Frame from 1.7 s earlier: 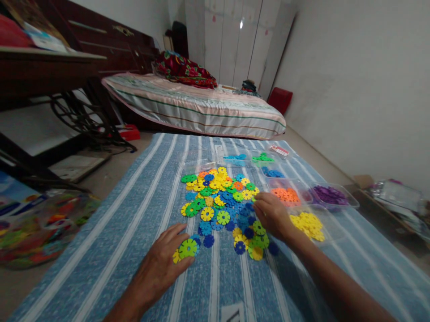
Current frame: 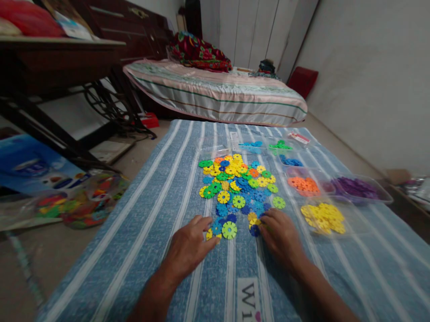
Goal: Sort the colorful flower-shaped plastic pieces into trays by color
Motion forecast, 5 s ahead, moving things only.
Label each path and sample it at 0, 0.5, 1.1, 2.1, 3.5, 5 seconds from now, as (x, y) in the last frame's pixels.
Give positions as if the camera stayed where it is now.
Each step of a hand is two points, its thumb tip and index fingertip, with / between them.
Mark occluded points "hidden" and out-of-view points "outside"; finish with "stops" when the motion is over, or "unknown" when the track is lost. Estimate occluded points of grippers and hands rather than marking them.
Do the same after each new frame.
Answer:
yellow flower-shaped piece: (210, 234) (223, 234) (224, 232) stops
left hand: (214, 235)/(215, 225) (228, 234)/(229, 225) stops
right hand: (262, 226)/(257, 222) (257, 226)/(253, 220) (254, 224)/(261, 230) (297, 226)/(298, 223) (285, 220)/(283, 213) (306, 201)/(305, 203)

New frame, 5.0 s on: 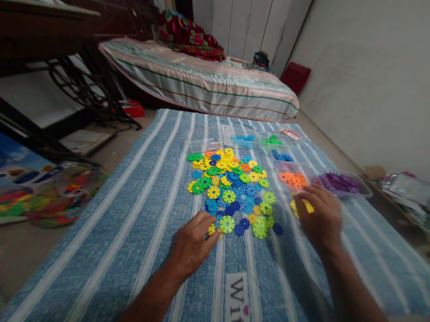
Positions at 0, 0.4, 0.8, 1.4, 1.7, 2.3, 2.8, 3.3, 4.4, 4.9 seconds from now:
right hand: (296, 197)/(295, 199) (258, 217)/(255, 215) (251, 218)/(248, 215) (298, 202)/(298, 205) (297, 207)/(295, 203) (256, 210)/(256, 212) (262, 209)/(257, 213) (303, 205)/(301, 204) (221, 235)/(217, 231) (309, 201)/(308, 201)

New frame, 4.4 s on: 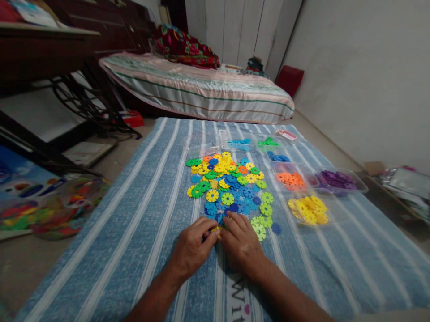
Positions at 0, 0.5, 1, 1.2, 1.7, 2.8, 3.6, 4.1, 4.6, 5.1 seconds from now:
lime green flower-shaped piece: (227, 225) (227, 225) (228, 226) (228, 226) hidden (220, 215) (222, 221) (223, 226) stops
dark blue flower-shaped piece: (206, 235) (208, 233) hidden hidden hidden (183, 217) (172, 180) (173, 182) (174, 181) hidden
left hand: (217, 230)/(220, 231) (217, 230)/(219, 231) (206, 222)/(208, 215) (207, 224)/(209, 213) (215, 230)/(221, 224) (193, 208)/(195, 205) (176, 178)/(177, 179) stops
right hand: (221, 237)/(217, 234) (305, 199)/(303, 199) (221, 238)/(222, 221) (216, 245)/(216, 228) (225, 229)/(226, 223) (208, 240)/(212, 222) (213, 229)/(214, 226) (240, 207)/(238, 209) (232, 203)/(236, 206) (238, 203)/(234, 209)

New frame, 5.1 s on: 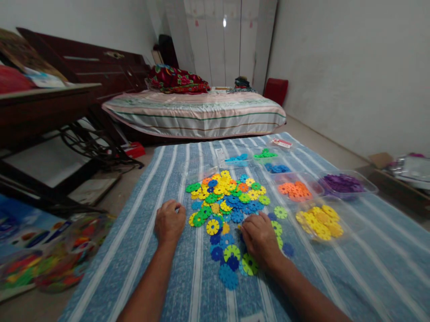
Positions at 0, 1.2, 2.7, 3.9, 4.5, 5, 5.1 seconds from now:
right hand: (245, 225)/(242, 233) (300, 210)/(301, 211) (281, 226)/(278, 225) (246, 229)/(242, 232) (254, 229)/(250, 222) (235, 230)/(239, 227) (233, 230)/(234, 222)

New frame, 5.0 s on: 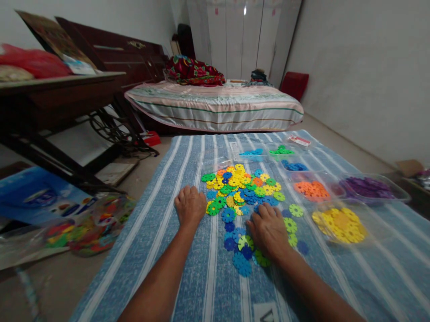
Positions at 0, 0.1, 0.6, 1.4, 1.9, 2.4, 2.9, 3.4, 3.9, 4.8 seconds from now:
right hand: (247, 220)/(250, 218) (245, 220)/(246, 213) (241, 215)/(245, 213) (291, 211)/(287, 214) (255, 219)/(252, 214) (224, 221)/(227, 212) (232, 224)/(232, 227) (223, 238)/(224, 234) (226, 224)/(227, 219) (253, 173)/(254, 180)

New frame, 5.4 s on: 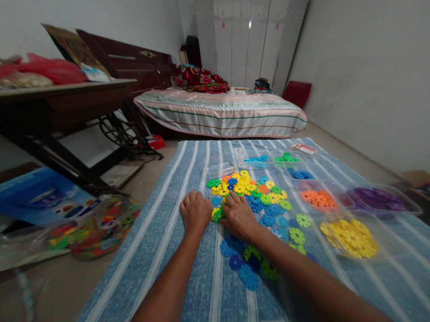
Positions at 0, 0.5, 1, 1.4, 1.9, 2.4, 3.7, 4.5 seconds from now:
right hand: (220, 221)/(223, 212) (229, 228)/(229, 226) unknown

